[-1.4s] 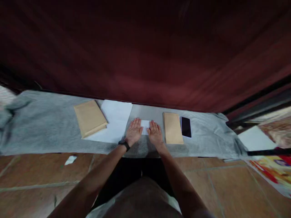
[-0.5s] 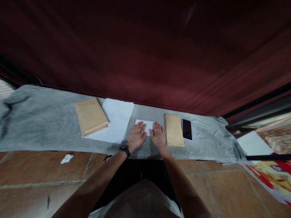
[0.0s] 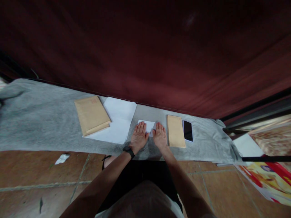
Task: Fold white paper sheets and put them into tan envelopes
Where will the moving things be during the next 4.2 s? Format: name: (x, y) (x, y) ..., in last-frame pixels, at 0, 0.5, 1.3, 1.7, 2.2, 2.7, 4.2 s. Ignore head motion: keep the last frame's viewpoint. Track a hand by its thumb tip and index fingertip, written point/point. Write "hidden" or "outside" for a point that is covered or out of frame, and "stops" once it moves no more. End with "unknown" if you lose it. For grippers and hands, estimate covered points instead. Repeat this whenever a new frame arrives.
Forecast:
folded white paper sheet: (147, 128) (147, 129) (149, 129) (149, 128) (148, 129) (147, 128) (148, 135)
left hand: (148, 133)/(145, 125) (145, 133)/(144, 123) (150, 134)/(151, 126) (150, 134)/(152, 126) (145, 127)/(145, 120) (145, 127)/(145, 121) (149, 141)/(149, 133)
right hand: (153, 131)/(156, 124) (153, 133)/(155, 126) (154, 134)/(157, 126) (152, 133)/(153, 126) (153, 133)/(155, 126) (153, 133)/(155, 126) (150, 141)/(149, 133)

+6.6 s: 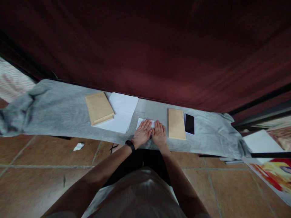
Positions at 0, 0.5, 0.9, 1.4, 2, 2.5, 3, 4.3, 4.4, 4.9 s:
left hand: (150, 131)/(151, 123) (145, 129)/(144, 121) (144, 129)/(142, 121) (144, 129)/(142, 121) (144, 130)/(143, 121) (144, 130)/(143, 121) (144, 130)/(143, 121) (146, 130)/(148, 122) (145, 129)/(146, 121) (143, 126)/(141, 119)
right hand: (153, 130)/(155, 123) (153, 129)/(156, 122) (153, 129)/(155, 122) (149, 131)/(151, 124) (150, 132)/(154, 124) (150, 132)/(154, 124) (151, 132)/(154, 124) (149, 129)/(149, 122) (150, 129)/(151, 121) (155, 128)/(156, 121)

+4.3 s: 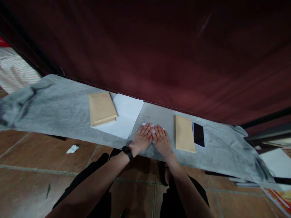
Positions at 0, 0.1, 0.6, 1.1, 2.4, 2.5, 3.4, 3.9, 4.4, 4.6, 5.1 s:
folded white paper sheet: (153, 133) (153, 133) (154, 134) (155, 134) (155, 128) (155, 129) stops
left hand: (151, 137)/(153, 128) (149, 135)/(151, 127) (148, 132)/(146, 123) (152, 133)/(151, 124) (148, 130)/(152, 129) (148, 132)/(153, 131) (151, 138)/(153, 129) (154, 135)/(154, 126) (151, 132)/(148, 123) stops
right hand: (154, 136)/(155, 128) (155, 136)/(156, 127) (161, 135)/(162, 127) (158, 133)/(158, 126) (163, 135)/(159, 133) (163, 137)/(159, 135) (154, 136)/(155, 127) (156, 136)/(156, 128) (158, 135)/(161, 127) (159, 135)/(163, 127) (153, 137)/(155, 129)

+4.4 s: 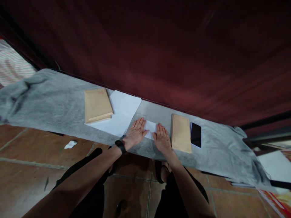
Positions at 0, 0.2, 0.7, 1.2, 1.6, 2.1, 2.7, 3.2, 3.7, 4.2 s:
right hand: (154, 134)/(158, 126) (155, 134)/(159, 126) (149, 137)/(152, 128) (155, 136)/(159, 127) (155, 136)/(159, 127) (156, 136)/(161, 128) (150, 136)/(152, 127) (154, 135)/(158, 127) (157, 134)/(161, 126) (153, 135)/(156, 126)

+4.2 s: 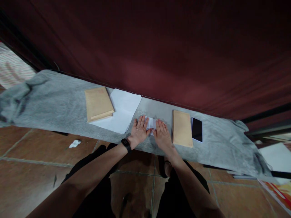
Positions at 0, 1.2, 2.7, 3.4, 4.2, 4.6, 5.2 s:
folded white paper sheet: (151, 127) (152, 126) (150, 119) (151, 121) stops
tan envelope: (100, 102) (100, 102) (100, 102) (97, 102) (106, 104) (108, 108) (109, 112)
left hand: (150, 129)/(147, 119) (144, 124)/(143, 115) (141, 115)/(141, 115) (112, 115)/(107, 109) (125, 113)/(125, 114) (131, 112)/(133, 112) (150, 125)/(150, 119)
right hand: (154, 131)/(157, 122) (158, 125)/(157, 123) (157, 123)/(157, 123) unknown

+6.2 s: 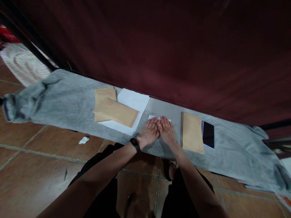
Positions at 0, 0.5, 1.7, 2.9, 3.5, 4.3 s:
left hand: (158, 131)/(160, 122) (157, 130)/(157, 120) (159, 130)/(161, 120) (154, 128)/(153, 118) (155, 129)/(156, 119) (155, 129)/(155, 120)
right hand: (160, 126)/(161, 119) (162, 128)/(167, 120) (159, 127)/(160, 119) (163, 128)/(167, 120) stops

